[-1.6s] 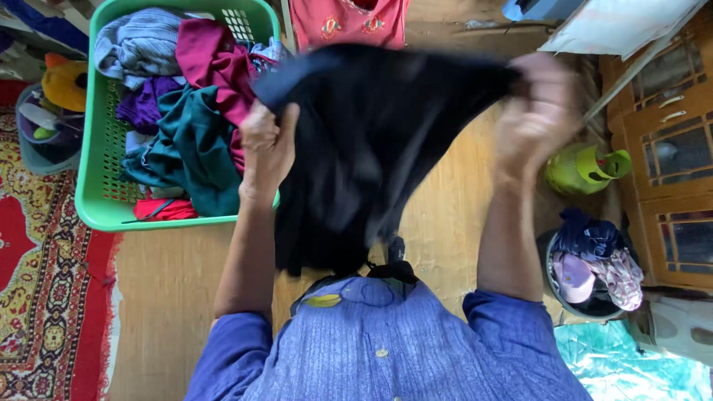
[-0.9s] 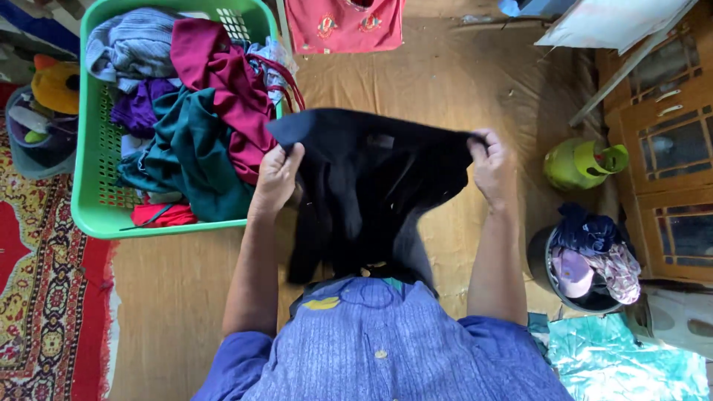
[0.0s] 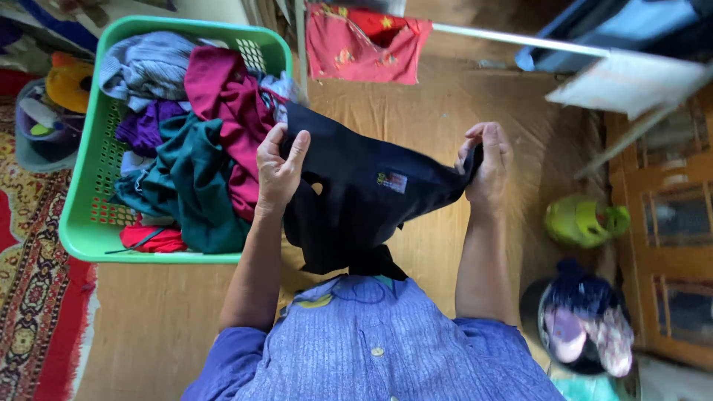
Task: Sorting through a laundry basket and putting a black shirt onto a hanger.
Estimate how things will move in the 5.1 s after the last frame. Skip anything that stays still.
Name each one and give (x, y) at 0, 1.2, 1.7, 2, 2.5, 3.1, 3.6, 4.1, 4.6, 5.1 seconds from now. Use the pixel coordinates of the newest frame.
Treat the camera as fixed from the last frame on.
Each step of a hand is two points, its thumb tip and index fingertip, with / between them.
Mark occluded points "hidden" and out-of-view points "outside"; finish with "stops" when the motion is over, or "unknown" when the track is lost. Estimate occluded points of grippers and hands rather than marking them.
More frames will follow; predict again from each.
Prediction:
black collared shirt: (359, 189) (355, 71) (324, 75) (321, 82) (339, 98) (307, 139) (261, 171) (230, 190) (221, 208) (227, 205)
black plastic hanger: hidden outside outside outside outside (321, 20) (234, 73) (199, 107) (190, 128) (202, 118)
left hand: (306, 135)/(306, 131) (298, 20)/(295, 20) (272, 16)/(268, 15) (265, 23)/(262, 20) (291, 44)/(285, 40) (243, 88)/(250, 86) (188, 127)/(206, 123) (167, 150)/(159, 140) (173, 167)/(174, 161) (186, 163)/(184, 155)
right hand: (491, 128)/(475, 136) outside outside outside (412, 29)/outside (361, 80)/(357, 77) (301, 125)/(296, 126) (291, 165)/(279, 161) (276, 175)/(267, 162) (284, 154)/(280, 150)

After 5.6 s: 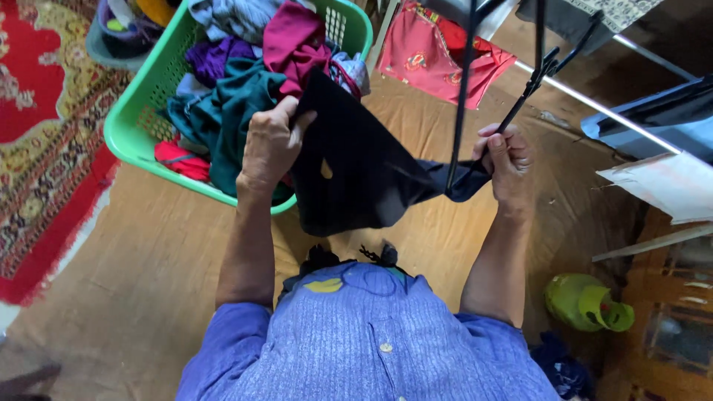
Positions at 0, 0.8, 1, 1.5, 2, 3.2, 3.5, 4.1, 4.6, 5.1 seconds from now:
black collared shirt: (356, 167) (326, 162) (307, 157) (290, 167) (308, 178) (306, 187) (309, 180) (337, 167) stops
black plastic hanger: (499, 72) (415, 103) (389, 129) (353, 141) (346, 149) (306, 132) (288, 126) (313, 146) (309, 137) (322, 140)
left hand: (312, 114)/(299, 116) (293, 84)/(302, 77) (261, 83)/(273, 75) (256, 108)/(263, 100) (308, 148)/(302, 119) (273, 136)/(261, 121) (255, 136)/(241, 121) (278, 158)/(265, 141) (275, 151)/(264, 141) (307, 168)/(293, 151)
right hand: (497, 135)/(485, 136) (465, 119)/(461, 130) (445, 133)/(441, 139) (411, 140)/(412, 136) (390, 140)/(394, 137) (342, 189)/(337, 176) (380, 176)/(376, 172) (428, 81)/(429, 79) (396, 88)/(407, 85) (365, 123)/(359, 109)

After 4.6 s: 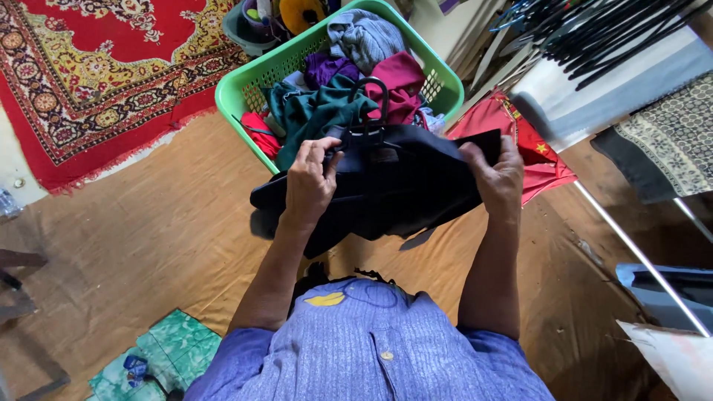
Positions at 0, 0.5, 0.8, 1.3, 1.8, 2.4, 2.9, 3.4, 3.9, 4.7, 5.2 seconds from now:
black collared shirt: (384, 187) (384, 187) (381, 182) (348, 197) (329, 182) (320, 178) (325, 190) (306, 188) (315, 186) (314, 176) (309, 186)
black plastic hanger: (373, 154) (382, 161) (369, 164) (349, 160) (350, 123) (339, 136) (344, 157) (322, 152) (316, 146) (318, 138) (330, 153)
left hand: (340, 153)/(336, 141) (360, 180)/(355, 159) (346, 183)/(342, 167) (314, 166)/(314, 155) (277, 171)/(277, 163) (280, 139)/(273, 113) (294, 161)/(292, 148) (274, 154)/(275, 140) (258, 150)/(257, 136) (266, 147)/(264, 134) (280, 158)/(282, 144)
right hand: (468, 143)/(479, 145) (426, 163)/(425, 148) (424, 183)/(417, 149) (413, 159)/(408, 144) (423, 159)/(417, 145) (407, 166)/(406, 153) (391, 182)/(386, 165) (380, 176)/(388, 155) (425, 180)/(433, 172) (412, 157)/(425, 148) (362, 164)/(367, 156)

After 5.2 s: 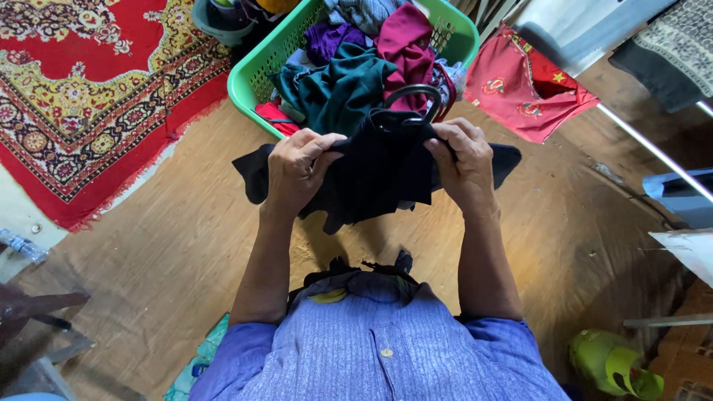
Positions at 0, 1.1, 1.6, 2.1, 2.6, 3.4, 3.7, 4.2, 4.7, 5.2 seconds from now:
black collared shirt: (377, 173) (410, 184) (466, 209) (545, 209) (510, 267) (501, 283) (527, 288) (573, 298) (628, 320) (634, 310)
black plastic hanger: (392, 134) (445, 146) (504, 176) (509, 257) (580, 217) (567, 242) (612, 246) (604, 273) (658, 290) (657, 276)
left hand: (340, 150)/(341, 135) (355, 152)/(350, 143) (424, 166)/(427, 156) (444, 199)/(445, 200) (500, 186)/(499, 173) (480, 206)/(482, 198) (515, 193)/(520, 181) (565, 267)/(585, 246) (627, 260)/(636, 259) (612, 258)/(599, 246)
right hand: (429, 138)/(433, 128) (501, 181)/(506, 176) (557, 220)/(558, 211) (551, 279)/(560, 261) (606, 273)/(612, 266) (591, 308)/(603, 298) (643, 322)/(666, 322) (641, 342)/(662, 343) (694, 361)/outside (703, 351)/outside

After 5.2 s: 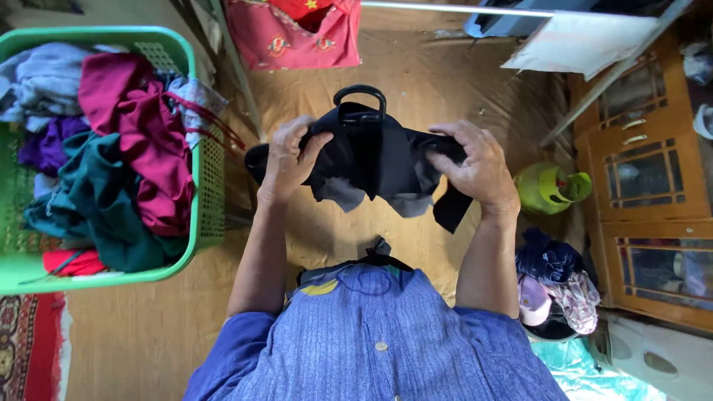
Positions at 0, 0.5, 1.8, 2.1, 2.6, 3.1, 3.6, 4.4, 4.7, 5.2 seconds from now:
black collared shirt: (373, 162) (333, 162) (225, 209) (192, 205) (137, 236) (93, 244) (58, 248) (106, 230) (138, 227) (204, 202)
black plastic hanger: (363, 123) (343, 136) (215, 169) (182, 168) (114, 191) (64, 182) (23, 193) (95, 177) (134, 172) (228, 144)
left hand: (331, 134)/(318, 132) (307, 151)/(296, 138) (190, 207)/(179, 192) (165, 207)/(150, 192) (94, 236)/(83, 224) (21, 253)/(7, 242) outside (43, 229)/(29, 225) (64, 211)/(43, 207) (117, 181)/(111, 174)
right hand: (432, 154)/(437, 132) (367, 137)/(374, 127) (239, 172)/(237, 153) (221, 151)/(211, 145) (169, 182)/(138, 168) (135, 175)/(121, 171) (113, 192)/(95, 182) (160, 202)/(157, 179) (223, 199)/(225, 189) (294, 207)/(298, 210)

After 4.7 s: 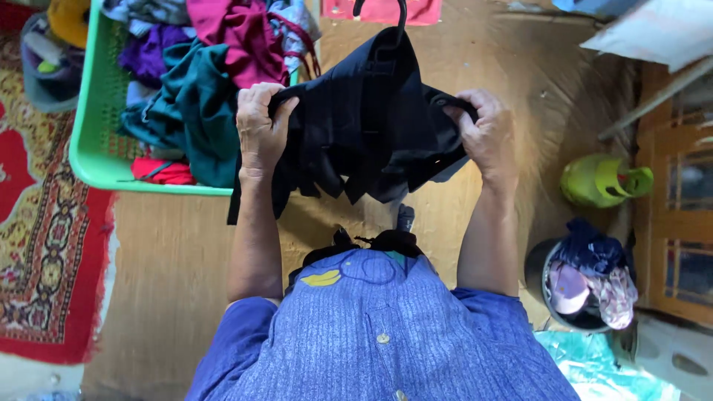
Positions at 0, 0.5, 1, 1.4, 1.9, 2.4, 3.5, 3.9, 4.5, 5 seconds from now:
black collared shirt: (362, 128) (431, 111) (515, 121) (574, 157) (677, 170) outside outside outside outside outside
black plastic hanger: (381, 67) (489, 48) (558, 69) (638, 133) outside outside outside outside outside outside
left hand: (296, 100)/(285, 90) (322, 83)/(313, 77) (435, 77)/(430, 46) (508, 97)/(515, 85) (616, 105)/(628, 94) (705, 59)/outside outside outside outside outside
right hand: (452, 110)/(457, 101) (554, 120)/(570, 121) (609, 140)/(630, 140) (660, 191)/(681, 175) outside outside outside outside outside outside

